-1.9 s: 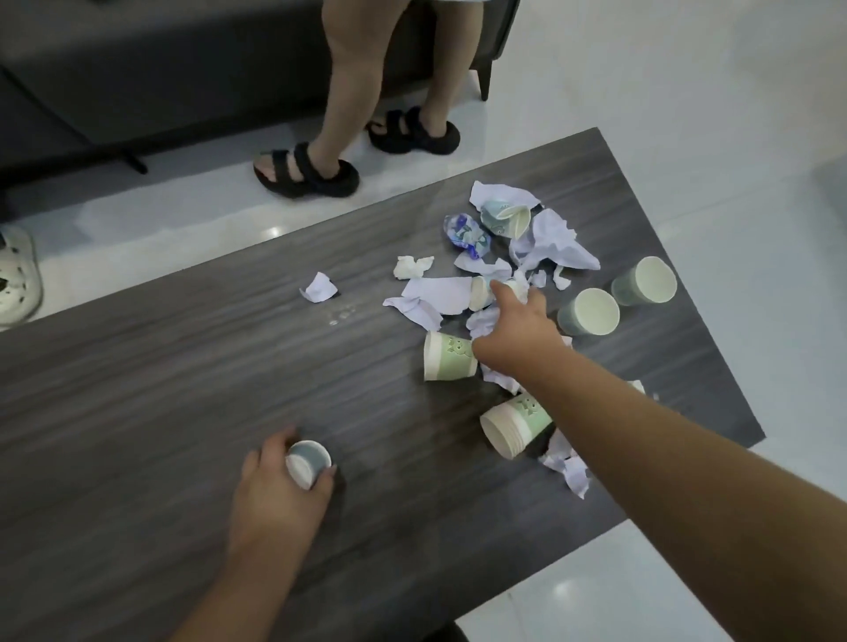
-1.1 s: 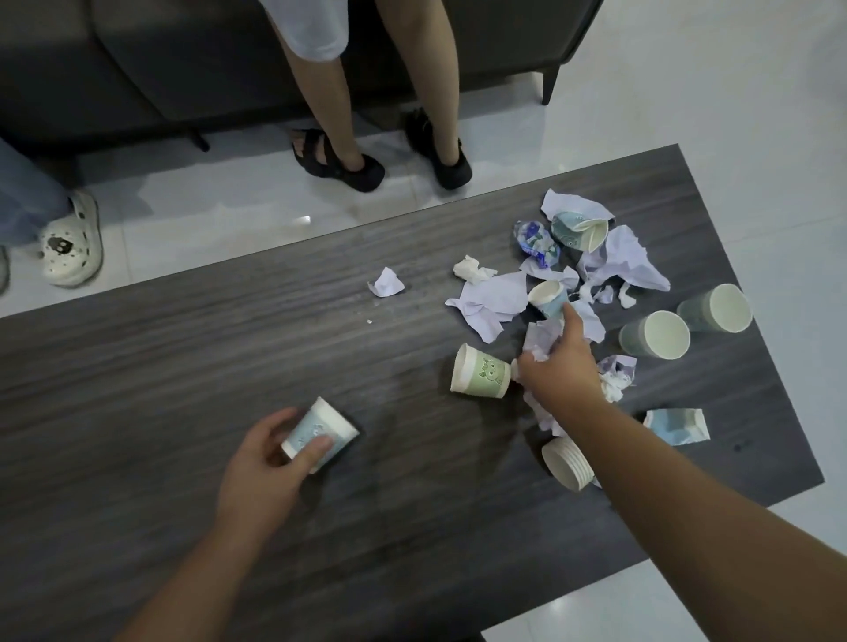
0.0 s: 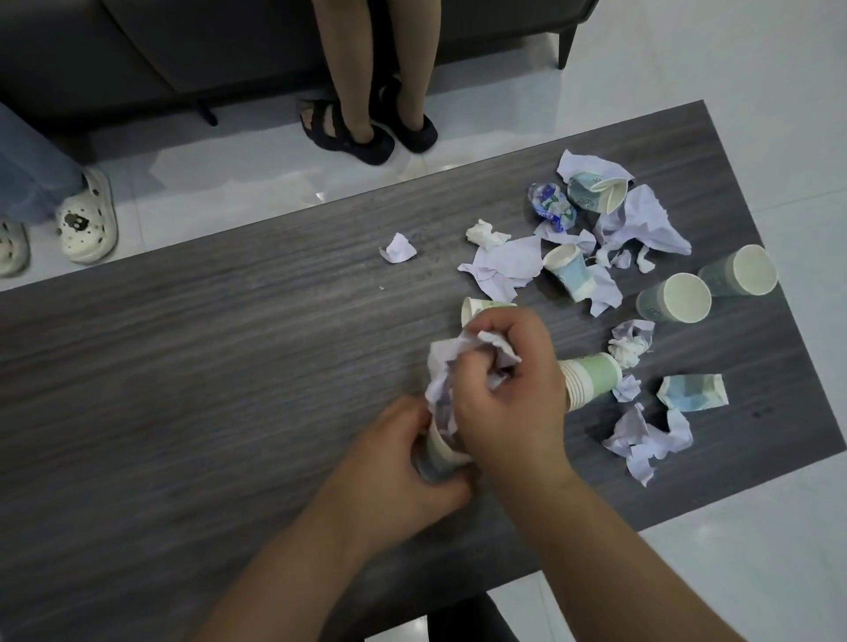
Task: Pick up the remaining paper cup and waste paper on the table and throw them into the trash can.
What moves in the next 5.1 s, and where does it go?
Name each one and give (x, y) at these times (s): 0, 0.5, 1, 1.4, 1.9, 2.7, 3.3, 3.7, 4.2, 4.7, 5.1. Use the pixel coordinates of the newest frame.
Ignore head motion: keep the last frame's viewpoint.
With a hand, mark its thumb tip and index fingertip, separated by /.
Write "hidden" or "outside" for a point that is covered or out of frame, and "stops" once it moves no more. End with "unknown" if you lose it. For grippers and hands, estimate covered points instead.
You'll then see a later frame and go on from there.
blue and white paper cup: (443, 450) (413, 447) (428, 438) (404, 424) (370, 426) (363, 417) (291, 462) (241, 436) (250, 437) (299, 440) (354, 439)
long crumpled white paper: (457, 368) (431, 432) (434, 424) (402, 422) (376, 427) hidden hidden hidden hidden hidden hidden
wide torn white paper: (504, 266) (504, 266) (504, 266) (504, 266) (465, 256) (363, 408) (309, 417) (274, 422) (279, 424) (320, 427) (366, 420)
small folded paper scrap: (398, 249) (398, 249) (398, 249) (398, 249) (398, 249) (398, 249) (398, 249) (389, 249) (461, 228) (436, 316) (410, 406)
left hand: (472, 469)/(461, 415) (454, 481)/(445, 420) (457, 464)/(460, 416) (432, 447)/(411, 407) (408, 446)/(387, 412) (400, 437)/(392, 411) (348, 473)/(349, 439) (314, 443)/(292, 409) (319, 438)/(296, 412) (359, 443)/(338, 412) (400, 443)/(395, 412)
right hand: (483, 348)/(475, 336) (443, 414)/(442, 444) (435, 435)/(431, 444) (486, 303)/(462, 265) (487, 289)/(478, 246) (390, 409)/(380, 393) (315, 439)/(339, 466) (351, 264)/(355, 245) (445, 250)/(437, 235) (481, 282)/(499, 288) (381, 423)/(377, 410)

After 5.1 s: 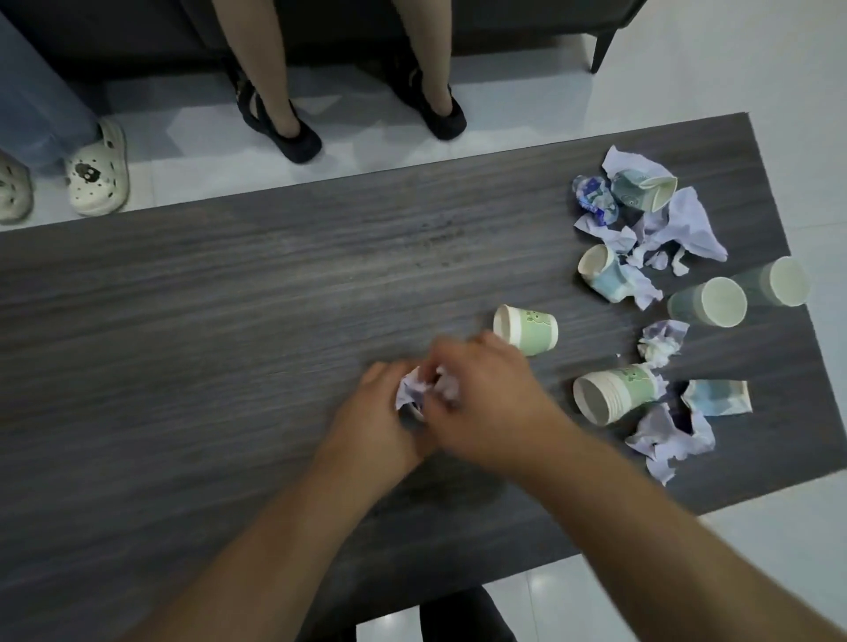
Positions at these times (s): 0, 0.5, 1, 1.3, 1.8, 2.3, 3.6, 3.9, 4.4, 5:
blue and white paper cup: (414, 404) (524, 427) (527, 430) (341, 451) outside outside outside hidden hidden hidden
wide torn white paper: (413, 390) (489, 419) (483, 413) (369, 411) outside outside hidden hidden hidden hidden
flattened blue paper cup: (717, 397) (717, 397) (717, 397) (717, 397) (717, 397) (717, 397) (717, 397) (717, 397) (717, 397) (697, 410)
left hand: (442, 417)/(435, 388) (504, 449)/(524, 411) (517, 441)/(510, 394) (403, 439)/(377, 395) outside outside outside (300, 496)/(310, 484) (524, 474)/(505, 465) (664, 467)/(646, 455)
right hand: (428, 395)/(424, 382) (505, 428)/(500, 431) (534, 404)/(515, 397) (489, 353)/(460, 327) outside outside/(2, 489) (14, 504)/(11, 516) (357, 505)/(355, 508) (709, 469)/(767, 409) (727, 413)/(712, 395)

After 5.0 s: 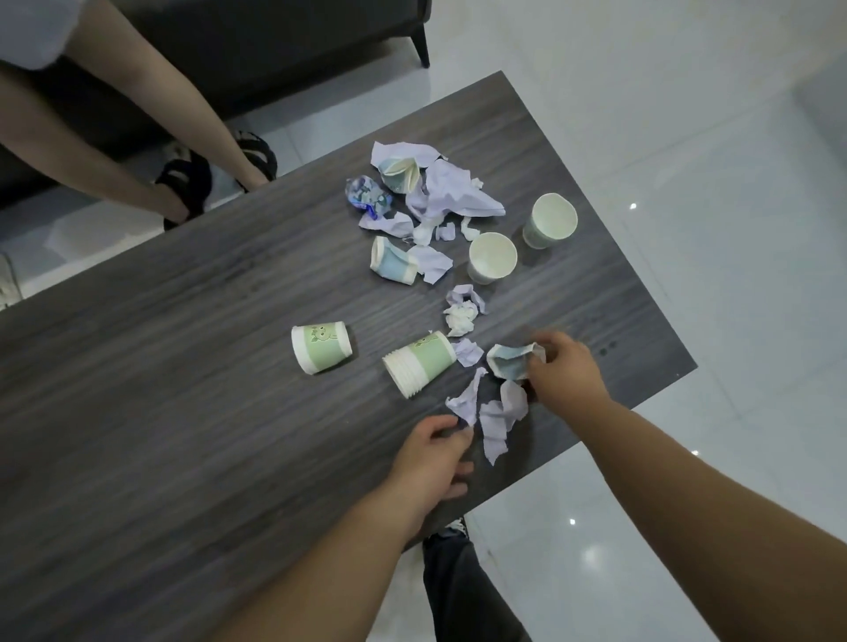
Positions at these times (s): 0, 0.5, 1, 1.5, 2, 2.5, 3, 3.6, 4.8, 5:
flattened blue paper cup: (513, 360) (515, 339) (519, 340) (343, 444) (315, 436) (294, 423) (290, 418) stops
pointed white paper piece: (467, 398) (466, 399) (454, 384) (455, 388) (456, 383) (492, 357) hidden hidden hidden hidden
crumpled paper and tissue wad: (463, 310) (463, 310) (463, 310) (463, 310) (463, 310) (463, 310) (460, 313) (468, 339) (445, 336) (444, 339)
stack of green paper cups: (420, 363) (420, 363) (420, 363) (420, 363) (420, 363) (420, 363) (420, 363) (420, 363) (359, 396) (365, 383)
left hand: (468, 426)/(460, 418) (455, 420)/(461, 420) (450, 398)/(456, 405) (352, 427)/(348, 439) (324, 439)/(312, 426) (301, 445)/(275, 414) (311, 443)/(265, 425) (391, 465)/(378, 461) (356, 412)/(322, 416) (330, 444)/(326, 449)
right hand: (536, 355)/(529, 341) (494, 341)/(552, 316) (520, 345)/(531, 340) (475, 396)/(534, 388) (433, 393)/(503, 347) (486, 367)/(476, 364) (446, 339)/(453, 270) (452, 366)/(463, 337) (427, 328)/(445, 348) (420, 340)/(435, 360)

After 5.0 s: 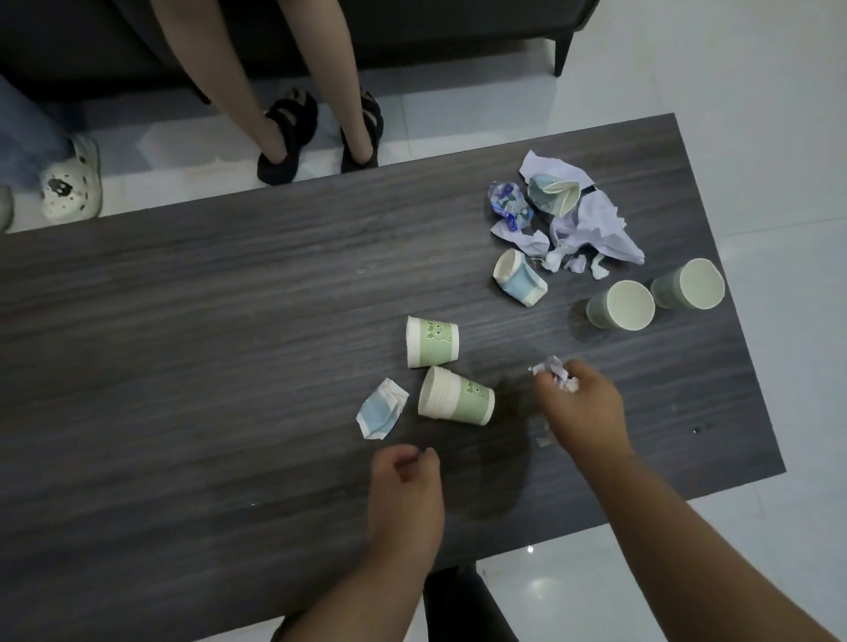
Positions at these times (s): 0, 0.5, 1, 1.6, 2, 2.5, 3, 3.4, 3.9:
flattened blue paper cup: (381, 409) (381, 409) (381, 409) (390, 406) (377, 446) (301, 421) outside outside outside
crumpled paper and tissue wad: (556, 375) (369, 433) (327, 430) (289, 426) (285, 416) (280, 404) outside outside hidden
small square paper scrap: hidden hidden (269, 311) (269, 311) (293, 294) (246, 388) hidden hidden hidden
left hand: (431, 450)/(420, 452) (350, 423)/(391, 432) (229, 453)/(286, 468) (263, 408)/(269, 440) (293, 311)/(297, 285) (269, 379)/(259, 400) outside outside (10, 470)/outside
right hand: (540, 372)/(550, 396) (344, 438)/(342, 444) (230, 477)/(233, 480) (357, 400)/(412, 409) (352, 441)/(379, 431) (275, 404)/(301, 407) outside outside/(45, 442) outside/(58, 435)

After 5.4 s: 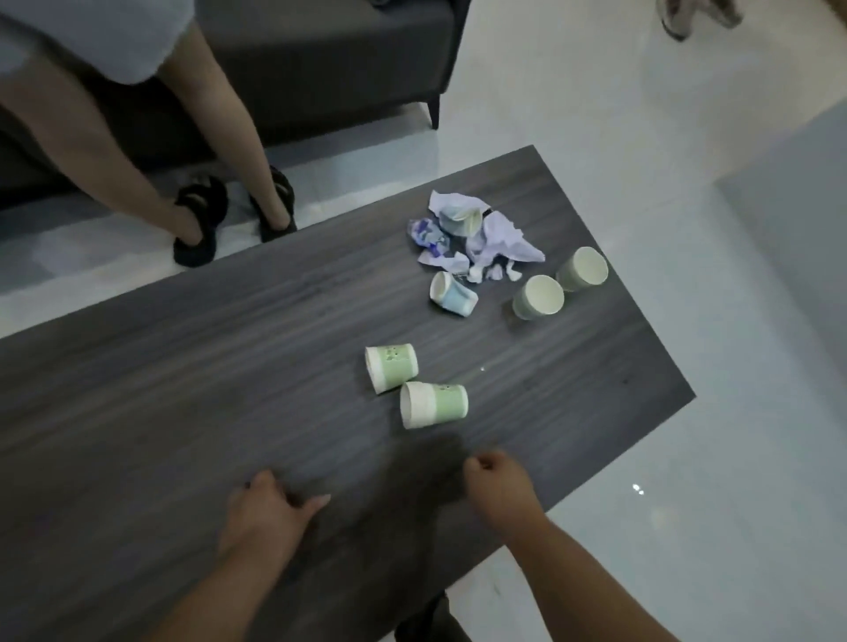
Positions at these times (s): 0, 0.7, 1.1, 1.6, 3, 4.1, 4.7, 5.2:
crumpled blue wrapper: (429, 237) (429, 237) (429, 237) (439, 231) (311, 388) (302, 446) stops
large crumpled white paper: (503, 241) hidden hidden (467, 230) (280, 367) (286, 414) stops
crushed blue paper cup: (461, 220) (461, 220) (461, 220) (461, 220) (461, 220) hidden hidden (452, 245)
flat white paper piece: (455, 201) (455, 201) (455, 201) (455, 201) (455, 201) hidden hidden (443, 271)
twisted white paper strip: (445, 262) (445, 262) (445, 262) (445, 262) (445, 262) (445, 262) (429, 274) (425, 273)
left hand: (332, 500)/(286, 500) (337, 495)/(282, 495) (335, 486)/(285, 493) (332, 486)/(282, 492) (293, 351)/(303, 368) (286, 409)/(294, 413) (285, 414)/(293, 415) (284, 407)/(292, 414)
right hand: (472, 466)/(465, 478) (450, 245)/(486, 201) (442, 249)/(460, 233) (455, 242)/(457, 234) (400, 259)/(397, 241) (456, 249)/(464, 253) (433, 275)/(449, 278) (424, 246)/(423, 240)

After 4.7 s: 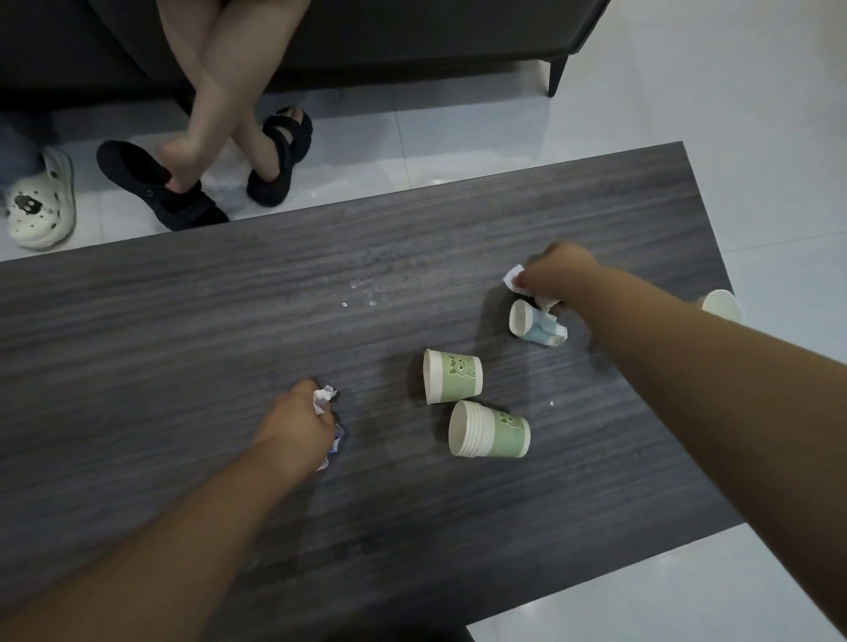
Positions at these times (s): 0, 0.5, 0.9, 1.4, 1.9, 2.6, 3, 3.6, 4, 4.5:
green paper cup: (453, 376) (453, 376) (453, 376) (453, 376) (453, 376) (446, 359) (251, 507) outside outside outside
crumpled blue wrapper: (336, 438) (338, 431) (382, 394) (362, 427) (345, 433) (194, 473) (127, 498) (69, 534) outside outside
large crumpled white paper: (324, 397) (321, 397) (360, 374) hidden hidden hidden hidden hidden hidden hidden
crushed blue paper cup: hidden (563, 255) (425, 405) (381, 416) (402, 417) (248, 481) (207, 491) (148, 541) outside outside
flat white paper piece: hidden (541, 282) (401, 391) (389, 393) (377, 394) (248, 523) (212, 536) (144, 587) outside hidden
twisted white paper strip: (516, 279) (522, 282) (380, 460) (379, 499) (391, 502) hidden hidden hidden hidden hidden
left hand: (322, 401)/(330, 404) (323, 395)/(329, 403) (384, 380)/(422, 390) (349, 392)/(403, 397) (368, 434)/(372, 405) (204, 467)/(225, 473) (108, 489)/(146, 508) (10, 551)/(72, 556) outside outside
right hand: (520, 282)/(538, 289) (527, 253)/(527, 244) (374, 412)/(368, 391) (394, 391)/(349, 405) (403, 404)/(364, 401) (396, 371)/(454, 351) (174, 555)/(280, 461) outside outside outside

